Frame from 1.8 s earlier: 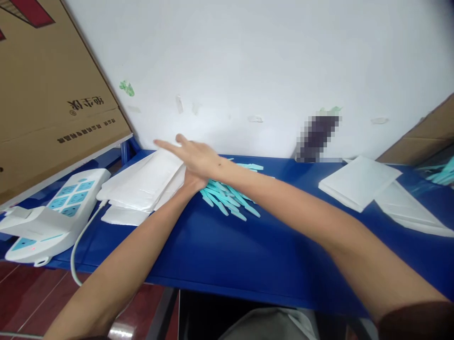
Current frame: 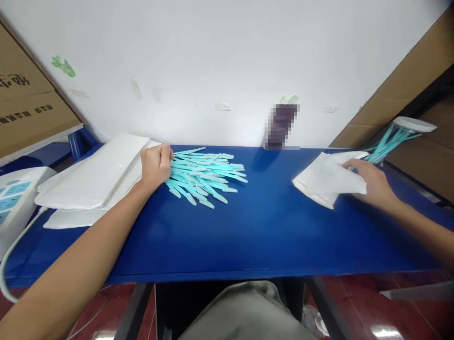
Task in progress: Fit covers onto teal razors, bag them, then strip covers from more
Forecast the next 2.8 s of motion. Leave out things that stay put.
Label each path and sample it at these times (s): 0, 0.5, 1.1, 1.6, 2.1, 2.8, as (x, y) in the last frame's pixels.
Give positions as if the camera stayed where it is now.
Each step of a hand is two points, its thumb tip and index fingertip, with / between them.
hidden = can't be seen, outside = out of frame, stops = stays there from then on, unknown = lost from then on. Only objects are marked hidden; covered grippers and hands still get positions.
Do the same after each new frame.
white padded bag: (335, 177) (294, 159) (300, 161) (335, 149) (304, 205) (313, 200)
white padded bag: (316, 192) (302, 191) (320, 189) (340, 195) (310, 232) (335, 228)
left hand: (167, 147)/(172, 162) (173, 149)/(175, 161) (293, 188)/(282, 164) (289, 185)/(309, 184) (273, 250)/(279, 247) (189, 153)/(194, 153)
right hand: (343, 181)/(337, 173) (309, 169)/(310, 170) (317, 170)/(315, 170) (352, 163)/(352, 163) (327, 222)/(310, 194) (324, 223)/(312, 184)

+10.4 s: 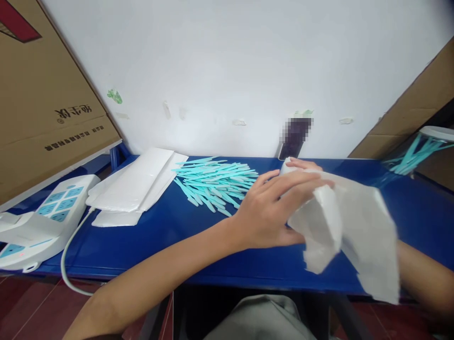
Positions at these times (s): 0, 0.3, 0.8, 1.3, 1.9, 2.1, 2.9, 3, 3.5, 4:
white padded bag: (319, 212) (262, 149) hidden hidden (115, 187) stops
white padded bag: (365, 231) (261, 169) hidden hidden (134, 190) stops
teal razor: (240, 228) (240, 228) (240, 228) (240, 228) (240, 228) (240, 228) (267, 211) (267, 209) (271, 207) (304, 174)
clear razor cover: (225, 242) (225, 242) (225, 242) (225, 242) (225, 242) (225, 242) hidden hidden hidden (265, 220)
left hand: (310, 224)/(319, 186) (220, 168)/(214, 148) (192, 159)/(197, 162) (198, 165)/(200, 166) (191, 163)/(190, 157) (198, 165)/(200, 164) (261, 220)/(260, 209) (264, 216)/(258, 210) (263, 210)/(259, 209) (264, 221)/(269, 211)
right hand: (300, 184)/(291, 164) (288, 158)/(284, 137) unknown

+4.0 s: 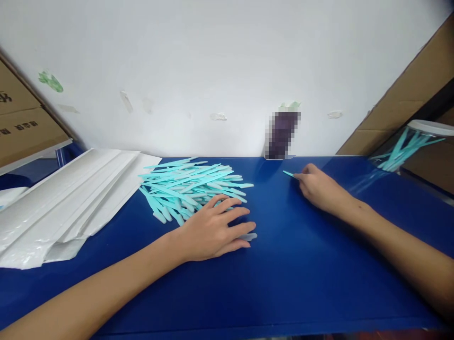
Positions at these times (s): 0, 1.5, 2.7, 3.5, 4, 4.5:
teal razor: (292, 176) (298, 191) stops
clear razor cover: (248, 237) hidden (248, 266) stops
teal razor: hidden (261, 229) (293, 185) stops
pair of teal razors: hidden hidden hidden hidden (284, 241) (265, 205)
pair of clear razor covers: hidden hidden hidden hidden (310, 275) (253, 193)
left hand: (246, 242)/(253, 228) (256, 239)/(243, 232) (240, 221)/(242, 203) (242, 225)/(243, 204) (260, 282)/(285, 264) (235, 217)/(263, 203)
right hand: (298, 179)/(295, 179) (269, 227)/(255, 217) (277, 197)/(266, 190) (267, 207)/(254, 202) (268, 231)/(251, 204) (271, 214)/(266, 222)

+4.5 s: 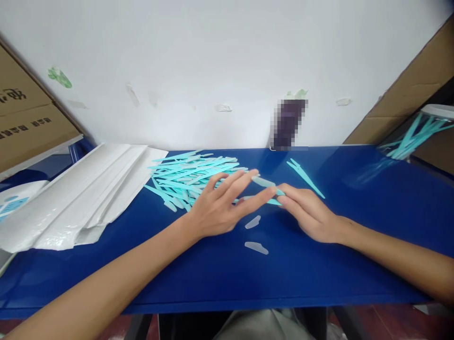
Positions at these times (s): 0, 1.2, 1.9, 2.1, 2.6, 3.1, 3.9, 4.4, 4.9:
pair of teal razors: (273, 191) (277, 180) (306, 165) (305, 165) (304, 165) (303, 165) (311, 168) (314, 164) (304, 165)
pair of clear razor covers: (261, 181) hidden hidden hidden (245, 232) stops
left hand: (245, 203)/(272, 188) (238, 189)/(225, 195) (256, 227)/(262, 216) (256, 230)/(260, 218) (236, 201)/(238, 189) (229, 199)/(233, 189) (218, 185)/(223, 175) (226, 200)/(231, 187) (225, 197)/(228, 196)
right hand: (279, 200)/(273, 207) (289, 184)/(292, 190) (310, 165)/(315, 177) (310, 165)/(314, 178) (306, 168)/(310, 167) (306, 172)/(310, 174) (318, 171)/(316, 170) (318, 169)/(318, 168) (306, 168)/(309, 176)

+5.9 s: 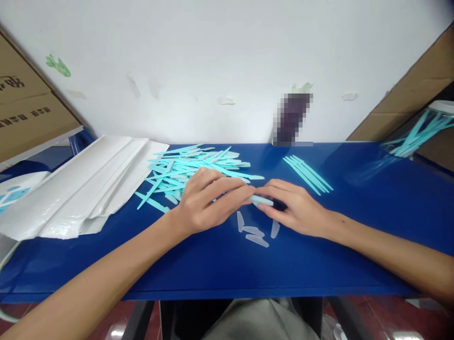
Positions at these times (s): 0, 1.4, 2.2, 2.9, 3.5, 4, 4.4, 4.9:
small bunch of teal razors: (259, 200) (261, 178) (263, 192) (266, 217) (304, 156) (298, 161) (294, 161) (294, 161)
few clear razor covers: hidden (241, 163) (251, 191) (253, 220) (253, 219) (274, 228) stops
left hand: (247, 201)/(258, 194) (257, 170)/(254, 172) (268, 195)/(248, 208) (274, 221)/(249, 229) (263, 230)/(239, 220) (250, 210)/(253, 194) (235, 194)/(240, 190) (235, 185)/(237, 185)
right hand: (261, 206)/(251, 195) (273, 199)/(260, 194) (274, 199)/(262, 196) (274, 220)/(285, 226) (309, 158)/(318, 165) (298, 161)/(312, 166) (277, 187)/(282, 190) (276, 187)/(276, 187)

